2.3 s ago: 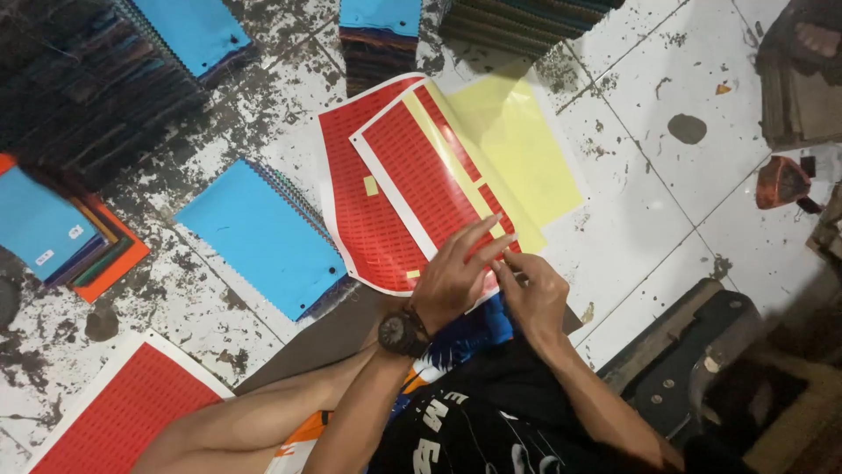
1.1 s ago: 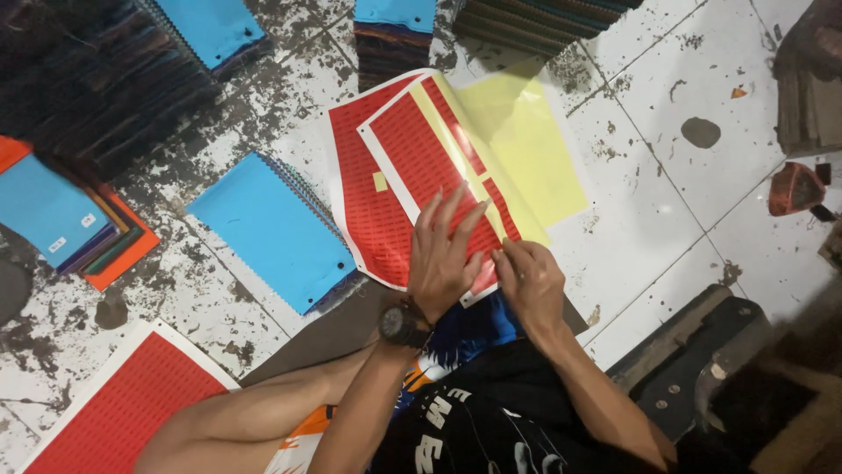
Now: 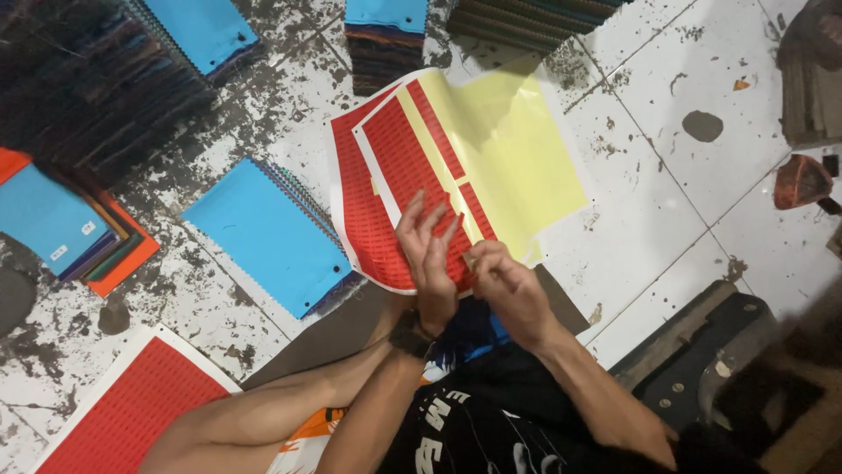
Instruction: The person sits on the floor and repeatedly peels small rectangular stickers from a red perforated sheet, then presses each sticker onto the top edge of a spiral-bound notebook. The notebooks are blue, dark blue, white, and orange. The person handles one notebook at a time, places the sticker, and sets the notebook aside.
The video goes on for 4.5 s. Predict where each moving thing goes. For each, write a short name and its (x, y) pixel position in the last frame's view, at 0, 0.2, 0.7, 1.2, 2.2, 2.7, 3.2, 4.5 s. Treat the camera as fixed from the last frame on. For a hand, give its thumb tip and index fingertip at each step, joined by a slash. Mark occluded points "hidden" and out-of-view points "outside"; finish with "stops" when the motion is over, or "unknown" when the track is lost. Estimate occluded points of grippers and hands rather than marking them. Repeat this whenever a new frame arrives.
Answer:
small red sticker: hidden hidden hidden hidden hidden hidden (245, 257) (225, 210)
small red sticker: hidden hidden hidden hidden hidden (402, 277) (258, 310) hidden
left hand: (436, 239)/(419, 200) (432, 232)/(417, 199) (456, 245)/(434, 186) (478, 239)/(454, 186) (479, 238)/(453, 188) (368, 225)/(363, 189) (189, 273)/(249, 253) (211, 261)/(196, 241)
right hand: (475, 275)/(478, 280) (452, 275)/(463, 251) (460, 251)/(478, 234) (489, 243)/(499, 235) (492, 236)/(498, 236) (424, 296)/(433, 286) (285, 235)/(276, 223) (236, 207)/(236, 204)

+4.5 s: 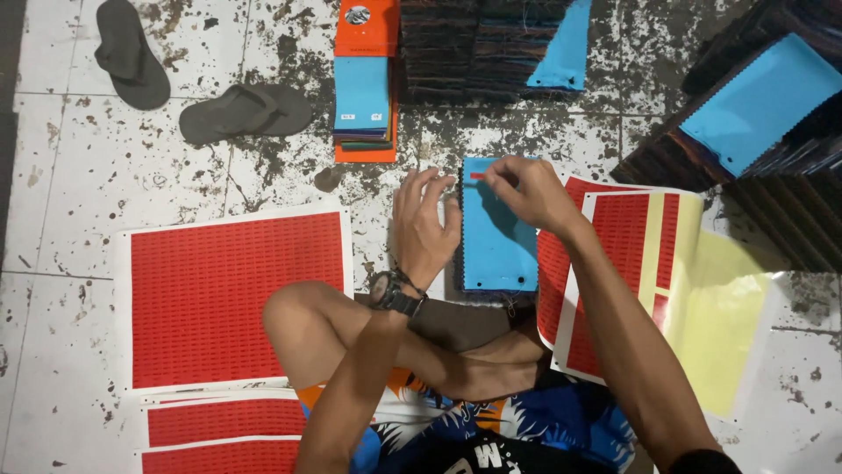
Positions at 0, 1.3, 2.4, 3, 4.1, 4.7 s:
left hand: (448, 201)/(450, 180) (435, 189)/(441, 150) (440, 176)/(466, 168) (433, 174)/(459, 159) (431, 175)/(454, 151) (457, 176)/(474, 170)
right hand: (487, 181)/(486, 179) (486, 177)/(495, 184) (486, 170)/(484, 171) (489, 159)/(492, 166) (485, 171)/(483, 171) (497, 173)/(497, 157)

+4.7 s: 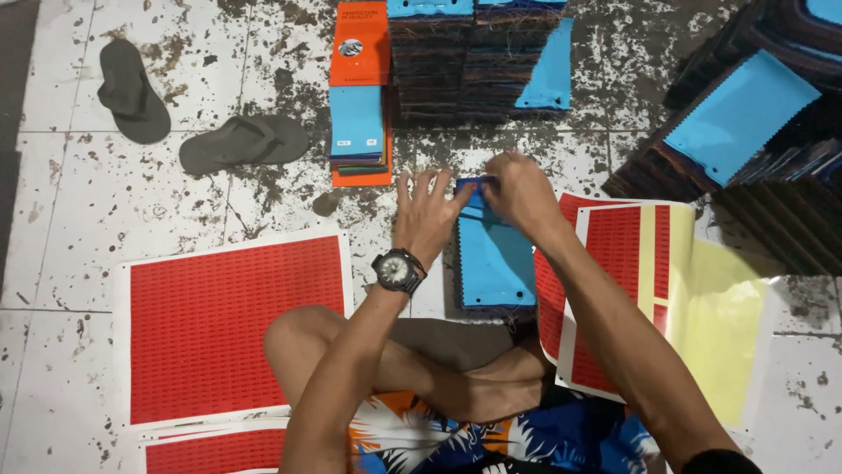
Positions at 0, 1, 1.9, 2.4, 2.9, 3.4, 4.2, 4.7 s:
small red sticker: hidden hidden hidden (428, 214) (457, 209) (469, 187) (466, 185) hidden
small red sticker: hidden hidden hidden (424, 232) hidden hidden hidden (444, 228)
left hand: (449, 196)/(465, 190) (436, 200)/(448, 164) (446, 199)/(463, 191) (430, 187)/(437, 167) (457, 163)/(462, 156) (436, 194)/(449, 184) (427, 199)/(441, 181) (449, 165)/(469, 153)
right hand: (488, 192)/(486, 175) (469, 203)/(468, 200) (486, 186)/(481, 166) (482, 214)/(484, 210) (462, 213)/(458, 210) (476, 192)/(477, 194) (480, 176)/(489, 185) (469, 216)/(464, 206)

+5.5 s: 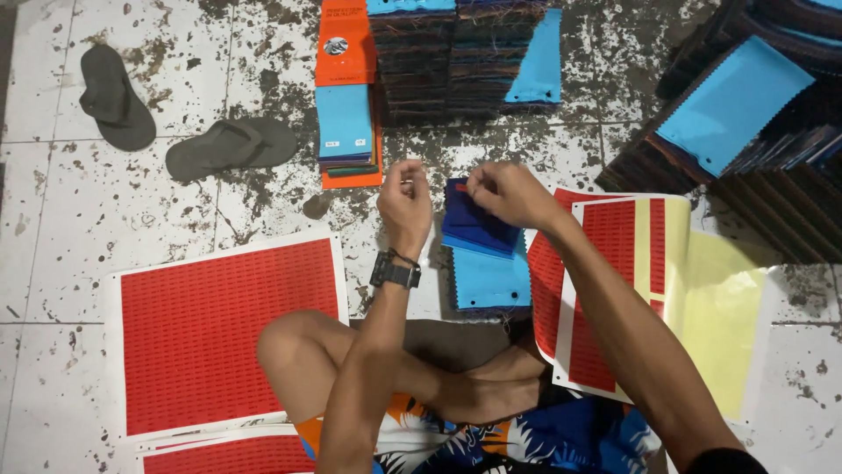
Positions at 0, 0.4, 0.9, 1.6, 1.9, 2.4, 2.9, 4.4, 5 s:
light blue fabric swatch booklet: (487, 246) (490, 245) (491, 242) (486, 245) (485, 244) (487, 242) hidden hidden (645, 76)
left hand: (420, 173)/(422, 164) (433, 200)/(446, 189) (436, 201)/(459, 189) (429, 215)/(443, 206) (430, 209)/(438, 197) (431, 203)/(436, 194) (452, 240)/(453, 218) (533, 303)/(548, 305) (634, 373)/(663, 349)
right hand: (472, 196)/(470, 193) (473, 190)/(474, 192) (486, 186)/(483, 166) (484, 224)/(486, 219) (469, 260)/(465, 188) (489, 198)/(477, 182) (496, 315)/(493, 300) (636, 319)/(626, 300) (644, 373)/(663, 367)

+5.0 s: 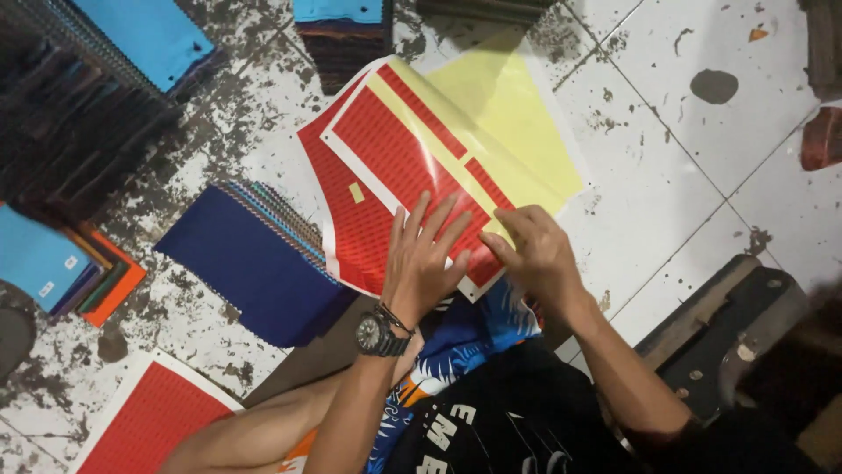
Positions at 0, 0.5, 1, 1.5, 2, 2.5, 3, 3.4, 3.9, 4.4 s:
left hand: (469, 250)/(471, 214) (472, 258)/(470, 220) (468, 228)/(465, 222) (473, 241)/(471, 209) (472, 240)/(465, 204) (478, 239)/(462, 198) (494, 232)/(463, 198) (489, 234)/(466, 202) (476, 239)/(439, 186) (457, 219)/(417, 187)
right hand: (482, 237)/(494, 216) (473, 231)/(481, 224) (478, 231)/(487, 208) (470, 225)/(481, 221) (474, 224)/(488, 217) (474, 222)/(484, 217) (501, 242)/(495, 221) (490, 221)/(488, 226) (511, 215)/(492, 217) (471, 223)/(480, 207)

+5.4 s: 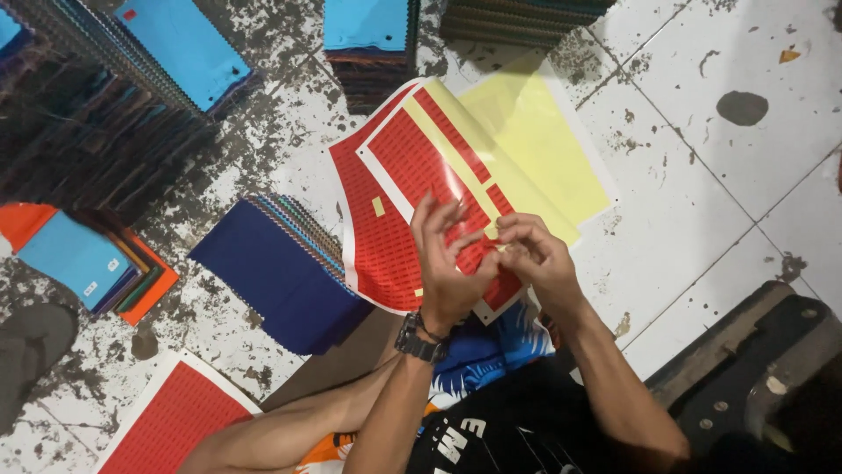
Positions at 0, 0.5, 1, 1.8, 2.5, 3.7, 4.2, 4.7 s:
red sticker sheet with yellow backing: (455, 190) (457, 194) (459, 193) (447, 196) (453, 193) (421, 226) stops
small red sticker: hidden hidden hidden hidden hidden (229, 319) (226, 244) (224, 240)
left hand: (497, 251)/(456, 203) (480, 222)/(461, 179) (481, 231)/(454, 185) (440, 222)/(399, 178) (458, 214)/(420, 163) (162, 341)/(233, 310) (224, 294)/(210, 275) (232, 280)/(228, 250)
right hand: (495, 257)/(498, 243) (483, 230)/(495, 217) (491, 226)/(498, 225) (449, 232)/(469, 215) (467, 233)/(478, 231) (245, 305)/(243, 306) (237, 242)/(239, 239) (239, 233)/(244, 229)

